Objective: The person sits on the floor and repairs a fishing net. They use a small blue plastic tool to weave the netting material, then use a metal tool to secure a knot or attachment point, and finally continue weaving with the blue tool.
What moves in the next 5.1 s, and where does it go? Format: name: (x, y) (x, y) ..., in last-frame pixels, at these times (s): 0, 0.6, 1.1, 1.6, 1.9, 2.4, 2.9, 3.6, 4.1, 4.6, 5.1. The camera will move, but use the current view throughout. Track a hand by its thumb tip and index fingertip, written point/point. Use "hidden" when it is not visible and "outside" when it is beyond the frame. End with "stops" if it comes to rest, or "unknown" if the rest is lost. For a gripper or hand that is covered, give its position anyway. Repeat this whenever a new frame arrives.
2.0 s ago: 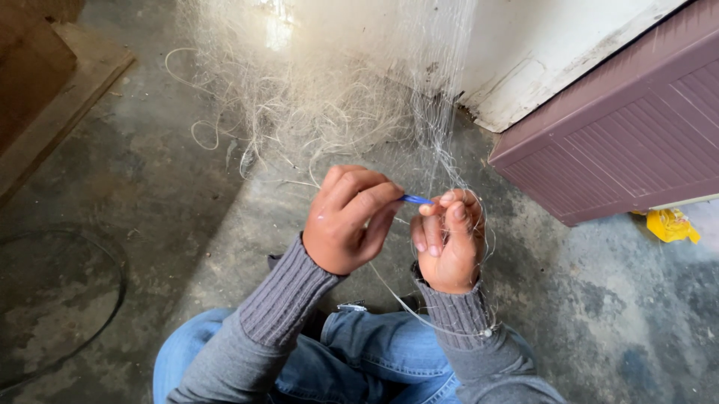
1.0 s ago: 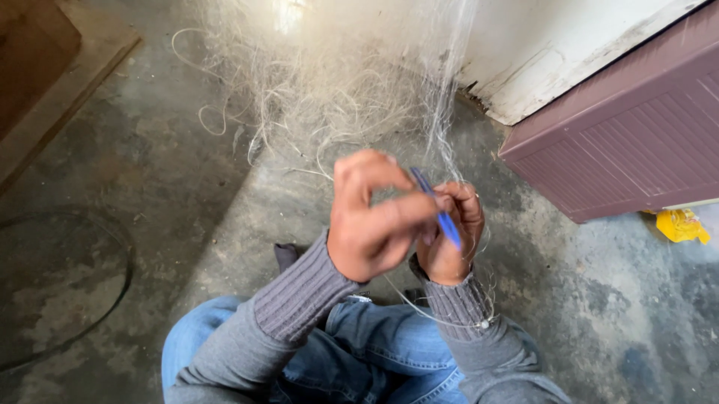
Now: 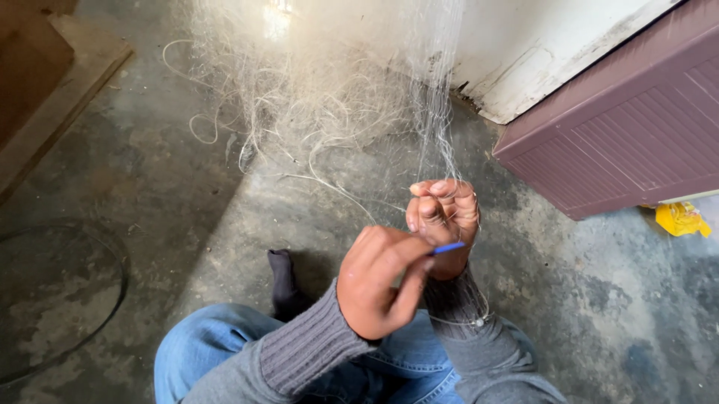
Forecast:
blue plastic netting needle: (438, 250) (400, 200) (374, 196) (408, 202) (387, 215) (285, 204) (262, 302) (466, 363) (480, 240) (524, 243) outside
translucent nylon fishing net: (371, 76) (366, 80) (369, 76) (370, 77) (369, 75) (369, 78) (373, 77) (378, 88) (420, 112) (419, 107) (421, 132)
left hand: (423, 260)/(432, 244) (393, 210)/(395, 201) (366, 206)/(368, 195) (389, 203)/(398, 199) (377, 222)/(383, 188) (295, 216)/(311, 203) (271, 296)/(297, 301) (450, 359)/(468, 351) (458, 240)/(475, 235) (501, 247)/(520, 229) outside
right hand: (426, 206)/(437, 196) (419, 204)/(435, 193) (431, 202)/(444, 190) (427, 205)/(436, 193) (435, 207)/(443, 193) (444, 208)/(451, 194) (475, 218)/(457, 205) (515, 231)/(477, 224) (575, 248)/(515, 239) (512, 214)/(480, 225) (545, 218)/(487, 213)

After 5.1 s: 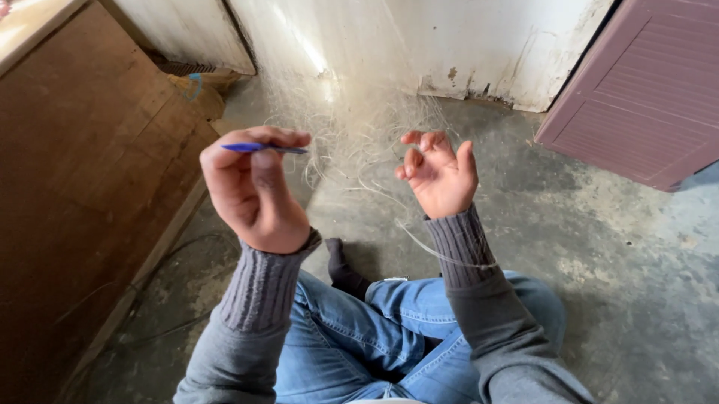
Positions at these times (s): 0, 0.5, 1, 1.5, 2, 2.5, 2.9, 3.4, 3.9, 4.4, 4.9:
blue plastic netting needle: (265, 147) (394, 142) (355, 142) (315, 154) (280, 161) (281, 182) (343, 181) (343, 178) (330, 150) outside (390, 17)
translucent nylon fishing net: (354, 101) (383, 75) (375, 101) (314, 97) (294, 95) (282, 82) (320, 95) (327, 93) (330, 93) (322, 92) (307, 94)
left hand: (260, 154)/(258, 142) (393, 139)/(397, 136) (355, 147)/(358, 146) (310, 162)/(316, 160) (274, 166)/(283, 166) (264, 182)/(271, 176) (330, 186)/(337, 180) (339, 182)/(342, 171) (330, 153)/(335, 142) (367, 7)/(396, 15) (373, 33)/(382, 18)
right hand: (472, 141)/(427, 148) (512, 137)/(466, 140) (510, 130)/(459, 123) (471, 162)/(416, 140) (461, 153)/(395, 140) (417, 163)/(365, 157) (449, 164)/(400, 156) (453, 169)/(407, 161) (461, 181)/(413, 169) (423, 195)/(413, 185) (403, 176)/(417, 172)

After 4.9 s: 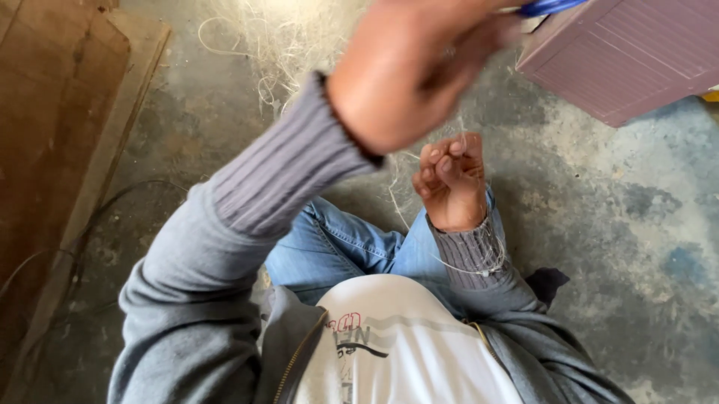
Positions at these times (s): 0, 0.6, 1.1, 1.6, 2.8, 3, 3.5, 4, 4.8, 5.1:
blue plastic netting needle: (546, 7) (489, 48) (439, 66) (407, 151) (415, 293) (432, 307) (391, 63) (379, 51) (367, 203) (389, 211)
translucent nylon fishing net: (315, 39) (320, 27) (420, 24) (370, 31) (372, 49) (364, 57) (444, 96) (438, 93) (371, 66) (367, 69)
left hand: (506, 24)/(529, 2) (451, 74)/(480, 71) (411, 58)/(424, 41) (396, 151)/(397, 140) (392, 287)/(420, 276) (416, 299)/(437, 291) (390, 7)/(413, 20) outside (370, 213)/(379, 199) (406, 224)/(402, 228)
right hand: (443, 162)/(456, 156) (412, 153)/(422, 143) (435, 151)/(454, 152) (432, 161)/(450, 154) (519, 170)/(465, 154) (519, 170)/(469, 153) (520, 178)/(465, 162) (522, 180)/(467, 158) (539, 179)/(484, 158) (537, 179)/(481, 158)

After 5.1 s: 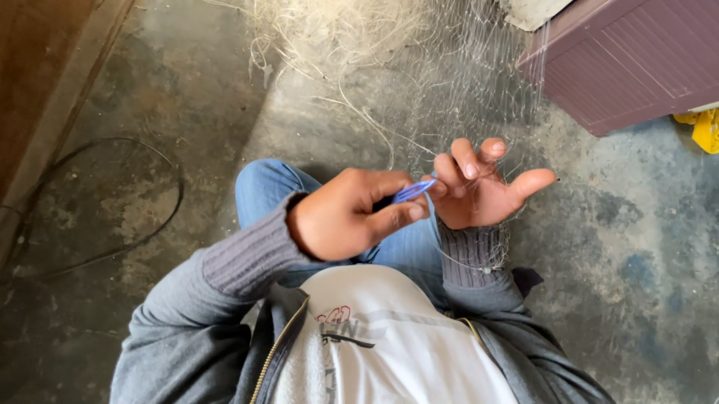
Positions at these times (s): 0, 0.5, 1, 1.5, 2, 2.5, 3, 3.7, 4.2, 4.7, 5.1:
blue plastic netting needle: (407, 194) (429, 41) (426, 242) (422, 142) (420, 47) (418, 45) (480, 248) (423, 154) (444, 165) (443, 163) (446, 300)
translucent nylon fishing net: (393, 39) (376, 20) (390, 41) (394, 39) (380, 25) (378, 25) (392, 44) (392, 42) (392, 40) (396, 32) (401, 36)
left hand: (424, 209)/(417, 213) (452, 59)/(456, 82) (432, 260)/(443, 254) (442, 175)/(452, 181) (445, 62)/(457, 81) (444, 59)/(457, 76) (480, 256)/(489, 232) (416, 164)/(421, 152) (434, 174)/(440, 155) (447, 185)/(469, 184) (447, 329)/(448, 326)
right hand: (549, 177)/(502, 148) (546, 173)/(492, 155) (549, 175)/(494, 157) (549, 178)/(495, 155) (542, 181)/(491, 159) (529, 188)/(484, 158) (460, 196)/(479, 158) (464, 192)/(466, 160) (479, 165)/(459, 158) (469, 165)/(460, 153) (504, 182)/(480, 156)

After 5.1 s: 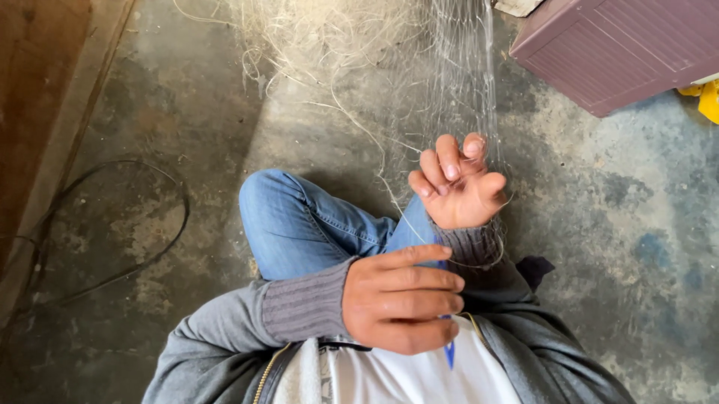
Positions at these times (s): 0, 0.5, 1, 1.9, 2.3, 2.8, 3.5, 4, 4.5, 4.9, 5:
blue plastic netting needle: (447, 305) (354, 334) (424, 185) (433, 169) (436, 209) (299, 299) (441, 126) (444, 158) (462, 257) (426, 148) (431, 140)
translucent nylon fishing net: (382, 43) (380, 39) (382, 43) (382, 41) (385, 35) (385, 32) (387, 14) (383, 22) (380, 25) stops
left hand: (450, 334)/(451, 331) (367, 369)/(368, 366) (396, 194)/(415, 178) (423, 176)/(427, 161) (440, 227)/(453, 245) (325, 265)/(301, 271) (431, 121)/(423, 115) (518, 192)/(510, 199) (443, 256)/(462, 245) (407, 153)/(416, 136) (410, 145)/(418, 135)
right hand: (498, 180)/(471, 156) (497, 187)/(465, 155) (513, 185)/(469, 143) (511, 185)/(460, 157) (500, 186)/(468, 155) (552, 188)/(495, 164) (555, 203)/(489, 174) (603, 256)/(552, 210) (567, 197)/(498, 170) (564, 202)/(500, 178) (562, 207)/(496, 181)

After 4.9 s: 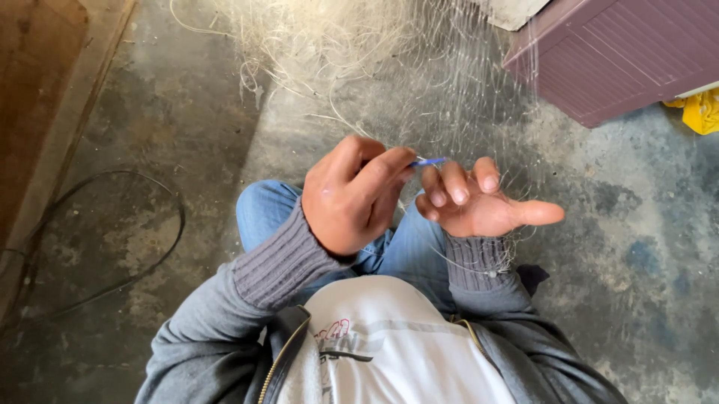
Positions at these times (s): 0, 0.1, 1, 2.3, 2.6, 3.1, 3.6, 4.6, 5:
blue plastic netting needle: (425, 163) (429, 155) (472, 282) (503, 345) (540, 294) (460, 135) (418, 141) (363, 295) (445, 336)
translucent nylon fishing net: (382, 45) (384, 45) (384, 48) (381, 45) (379, 42) (371, 32) (378, 38) stops
left hand: (406, 167)/(415, 151) (410, 160)/(417, 150) (475, 291)/(488, 285) (490, 319)/(511, 319) (518, 277)/(536, 265) (439, 120)/(448, 92) (395, 137)/(398, 125) (364, 288)/(374, 267) (440, 322)/(445, 316)
right hand: (559, 214)/(497, 191) (557, 219)/(493, 194) (554, 208)/(503, 187) (538, 202)/(479, 176) (511, 185)/(471, 165) (471, 156)/(466, 149) (493, 161)/(476, 165) (550, 156)/(461, 167) (559, 156)/(472, 176)

